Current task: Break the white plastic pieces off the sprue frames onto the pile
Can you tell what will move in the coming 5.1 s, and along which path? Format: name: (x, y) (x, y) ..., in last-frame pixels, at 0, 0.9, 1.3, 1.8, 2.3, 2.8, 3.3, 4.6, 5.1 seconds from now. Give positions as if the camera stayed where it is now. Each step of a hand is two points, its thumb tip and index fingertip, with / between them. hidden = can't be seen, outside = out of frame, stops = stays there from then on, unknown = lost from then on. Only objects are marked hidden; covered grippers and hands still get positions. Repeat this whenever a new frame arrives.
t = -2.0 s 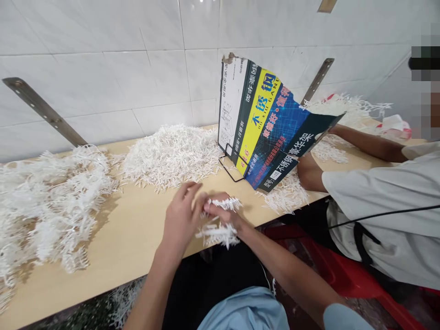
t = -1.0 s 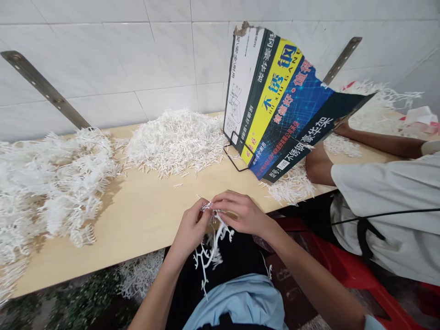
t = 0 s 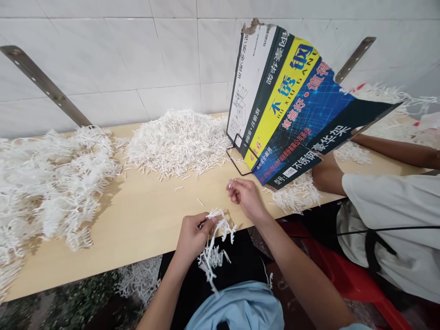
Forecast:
white plastic sprue frame: (214, 240) (217, 241) (217, 242) (216, 229) (221, 229) (219, 225) (216, 227) (220, 222) (215, 226)
left hand: (218, 217)/(212, 233) (213, 212)/(208, 230) (216, 213)/(211, 229) (205, 205)/(205, 209) (215, 200)/(218, 205) (207, 205)/(207, 203) (205, 203)/(205, 203) (203, 201)/(203, 203) (194, 204)/(193, 202)
right hand: (226, 180)/(225, 192) (218, 179)/(214, 176) (213, 182)/(218, 194) (212, 192)/(204, 195) (218, 190)/(218, 200) (219, 181)/(217, 175) (201, 208)/(203, 208) (218, 180)/(214, 179) (218, 189)/(207, 195)

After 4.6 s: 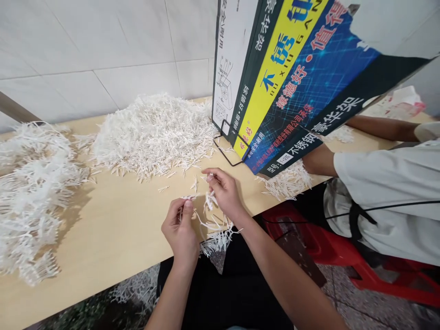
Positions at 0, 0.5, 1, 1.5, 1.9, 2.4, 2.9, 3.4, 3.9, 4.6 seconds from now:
white plastic sprue frame: (213, 223) (208, 228) (207, 241) (180, 247) (162, 250) (172, 187) (168, 186) (183, 186) (187, 195) (175, 193)
left hand: (191, 202)/(191, 204) (181, 206)/(179, 203) (192, 245)/(178, 208) unknown
right hand: (206, 176)/(202, 174) (207, 186)/(195, 195) (195, 232)/(196, 239) (219, 261)/(203, 246) (181, 171)/(173, 166) (195, 160)/(194, 175) (188, 171)/(188, 167) (191, 156)/(191, 159) (191, 154)/(193, 159) unknown

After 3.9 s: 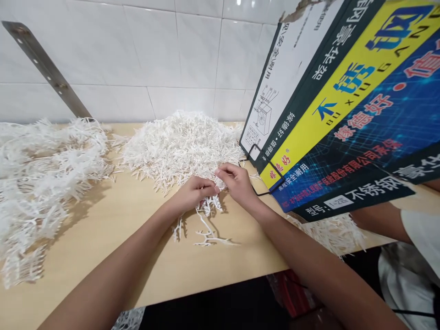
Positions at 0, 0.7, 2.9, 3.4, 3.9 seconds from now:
white plastic sprue frame: (203, 217) (190, 211) (199, 209) (200, 217) (202, 211)
left hand: (219, 190)/(207, 198) (211, 187)/(207, 195) (214, 176)/(199, 186) (219, 187)/(202, 192) (217, 178)/(205, 187)

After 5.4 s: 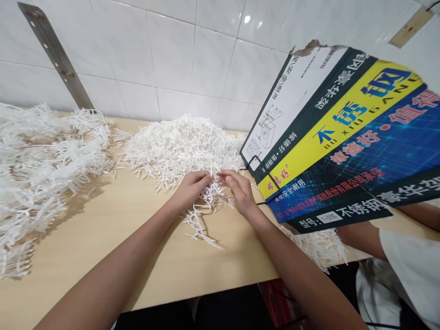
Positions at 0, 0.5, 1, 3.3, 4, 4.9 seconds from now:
left hand: (214, 177)/(206, 187) (219, 177)/(213, 186) (220, 191)/(208, 197) (216, 177)/(204, 187) (210, 178)/(202, 188) (214, 183)/(208, 192)
right hand: (227, 177)/(218, 176) (216, 183)/(217, 188) (239, 170)/(239, 176) (228, 174)/(221, 170) (236, 169)/(230, 163) (231, 170)/(229, 182)

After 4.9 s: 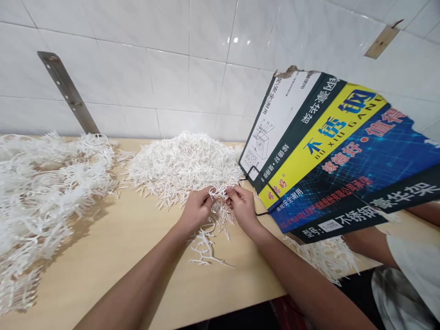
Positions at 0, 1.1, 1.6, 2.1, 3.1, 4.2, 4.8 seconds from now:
white plastic sprue frame: (208, 229) (172, 214) hidden hidden hidden hidden hidden
white plastic sprue frame with leafy clusters: hidden hidden hidden hidden (102, 230) (156, 220) (196, 243)
left hand: (214, 197)/(209, 206) (186, 172)/(190, 174) unknown
right hand: (230, 183)/(229, 194) (232, 188)/(224, 199) (226, 185)/(223, 193) (227, 188)/(221, 187) (228, 193)/(222, 196) (218, 209)/(207, 213) (206, 221)/(201, 218)

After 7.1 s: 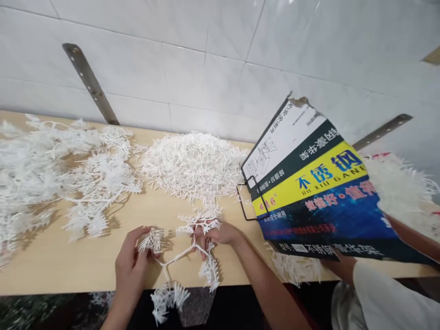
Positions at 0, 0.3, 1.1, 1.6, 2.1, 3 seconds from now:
white plastic sprue frame with leafy clusters: (184, 255) (187, 264) (199, 260) (194, 264) (205, 259) (205, 263)
left hand: (149, 242)/(149, 229) (143, 239)/(151, 229) (187, 230)/(184, 218) (182, 235)/(184, 231) (184, 234)/(188, 230) (191, 236)/(191, 236)
right hand: (193, 235)/(195, 241) (200, 237)/(194, 234) (203, 227)/(197, 226) (193, 231)/(192, 233) (202, 229)/(199, 234) (198, 239)/(192, 237)

